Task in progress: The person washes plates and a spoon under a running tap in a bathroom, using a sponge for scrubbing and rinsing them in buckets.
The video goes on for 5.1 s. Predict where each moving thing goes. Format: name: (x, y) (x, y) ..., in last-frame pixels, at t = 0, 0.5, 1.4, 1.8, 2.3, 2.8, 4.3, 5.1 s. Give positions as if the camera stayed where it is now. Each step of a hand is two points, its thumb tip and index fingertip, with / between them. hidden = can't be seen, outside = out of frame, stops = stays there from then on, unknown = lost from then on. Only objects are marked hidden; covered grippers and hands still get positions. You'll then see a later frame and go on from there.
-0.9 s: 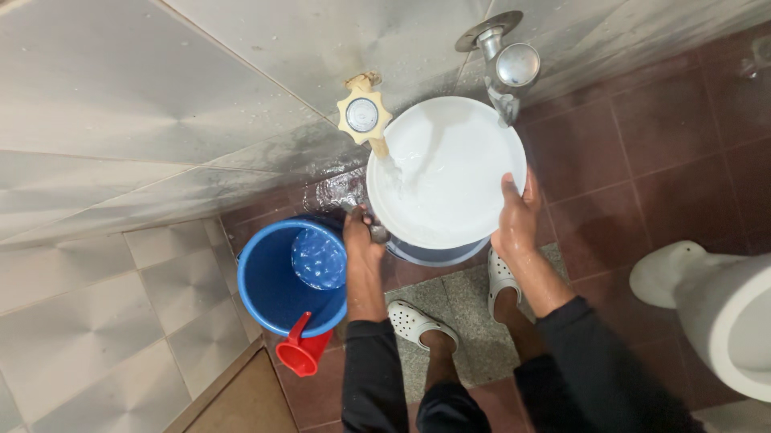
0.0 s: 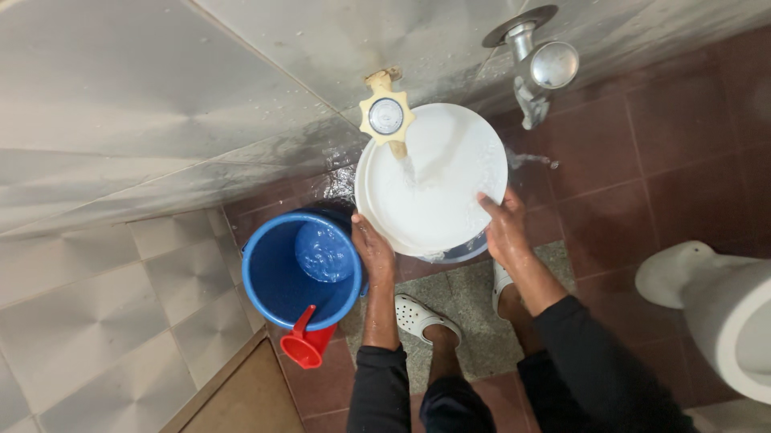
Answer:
white round plate: (437, 177) (439, 190) (486, 191) (454, 204) (378, 196) (452, 187) (389, 238) (441, 247)
white round plate: (422, 188) (419, 196) (414, 155) (406, 162) (349, 192) (356, 215) (375, 242) (409, 262)
cream star-shaped tap knob: (385, 115) (385, 115) (385, 115) (385, 115) (385, 115) (385, 115) (371, 131) (354, 139)
left hand: (357, 215)/(370, 205) (347, 221)/(360, 206) (404, 193)/(392, 180) (381, 210)/(376, 191) (332, 232)/(324, 223) (330, 240)/(321, 239) (352, 256)/(342, 257) (348, 274)/(364, 267)
right hand: (478, 197)/(483, 181) (476, 208)/(484, 184) (535, 201)/(552, 176) (494, 198)/(489, 176) (408, 180)/(372, 195) (493, 173)/(494, 153) (355, 163)/(374, 116) (489, 233)/(495, 213)

